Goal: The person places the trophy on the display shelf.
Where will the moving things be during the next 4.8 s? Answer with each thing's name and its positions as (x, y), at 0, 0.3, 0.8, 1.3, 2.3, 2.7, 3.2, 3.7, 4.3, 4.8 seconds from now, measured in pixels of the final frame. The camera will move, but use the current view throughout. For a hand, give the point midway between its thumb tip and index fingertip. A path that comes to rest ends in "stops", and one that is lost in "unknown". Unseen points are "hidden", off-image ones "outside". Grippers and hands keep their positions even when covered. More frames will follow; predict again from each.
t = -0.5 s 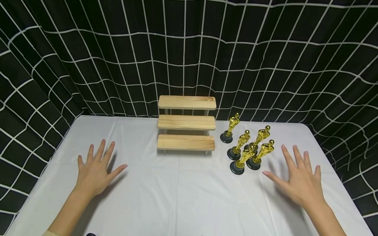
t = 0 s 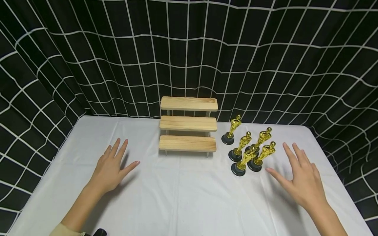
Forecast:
gold statuette trophy with black base: (245, 160) (245, 160) (245, 160) (245, 160) (245, 160) (245, 160) (243, 160) (242, 156) (241, 150) (236, 144)
left hand: (146, 147) (151, 144) (157, 142) (164, 140) (170, 137) (173, 138) stops
right hand: (276, 151) (276, 149) (272, 148) (267, 149) (252, 147) (252, 148) (251, 147) (250, 143) (248, 138) (244, 131)

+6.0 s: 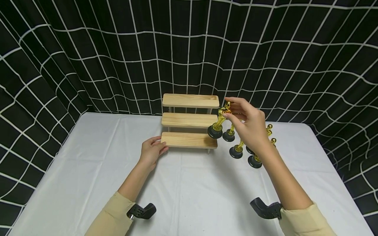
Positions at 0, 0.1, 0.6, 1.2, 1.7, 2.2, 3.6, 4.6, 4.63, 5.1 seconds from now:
gold statuette trophy with black base: (221, 120) (219, 119) (209, 111) (200, 102) (193, 93) (185, 86) (181, 82) stops
right hand: (230, 108) (228, 107) (219, 100) (209, 90) (202, 82) (193, 75) (194, 72) (208, 91) (208, 92) (215, 101)

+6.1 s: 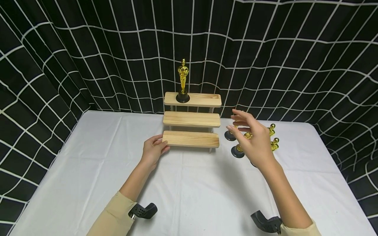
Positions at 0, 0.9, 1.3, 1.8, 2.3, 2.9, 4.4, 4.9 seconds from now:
gold statuette trophy with black base: (266, 152) (266, 152) (266, 152) (266, 152) (264, 152) (265, 151) (274, 134) (274, 127)
right hand: (236, 120) (265, 126) (272, 129) (273, 135) (271, 139) (272, 137) (280, 121) (281, 112)

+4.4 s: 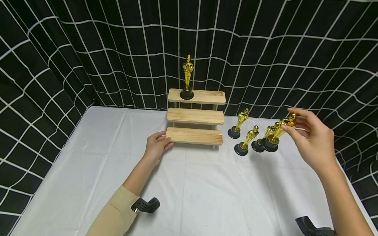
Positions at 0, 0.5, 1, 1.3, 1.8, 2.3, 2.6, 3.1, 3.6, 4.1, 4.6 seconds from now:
gold statuette trophy with black base: (279, 132) (281, 125) (280, 116) (277, 111) (269, 104) (255, 97) (248, 93) (236, 87) (227, 81) (221, 80) (217, 79)
right hand: (285, 119) (286, 111) (285, 102) (283, 97) (275, 90) (262, 83) (255, 78) (244, 73) (235, 68) (229, 66) (224, 67)

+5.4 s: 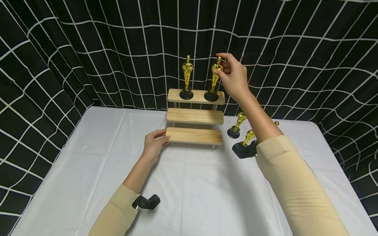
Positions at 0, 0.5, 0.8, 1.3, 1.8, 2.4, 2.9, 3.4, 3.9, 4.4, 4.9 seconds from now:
right hand: (221, 68) (223, 67) (226, 70) (233, 77) (237, 88) (246, 104) (251, 114) (254, 121) (254, 127) stops

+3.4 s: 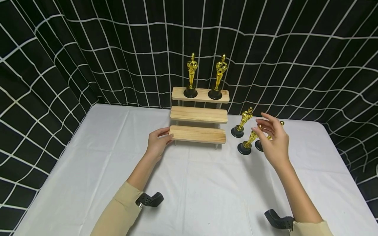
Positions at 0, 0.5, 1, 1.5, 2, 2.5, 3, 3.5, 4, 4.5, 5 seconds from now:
gold statuette trophy with black base: (251, 140) (251, 140) (251, 139) (249, 138) (249, 133) (248, 130) (246, 126) (242, 123) (236, 118) (226, 113) (218, 106)
right hand: (259, 120) (258, 126) (258, 128) (257, 125) (257, 121) (256, 117) (254, 114) (251, 111) (244, 104) (236, 99) (227, 94)

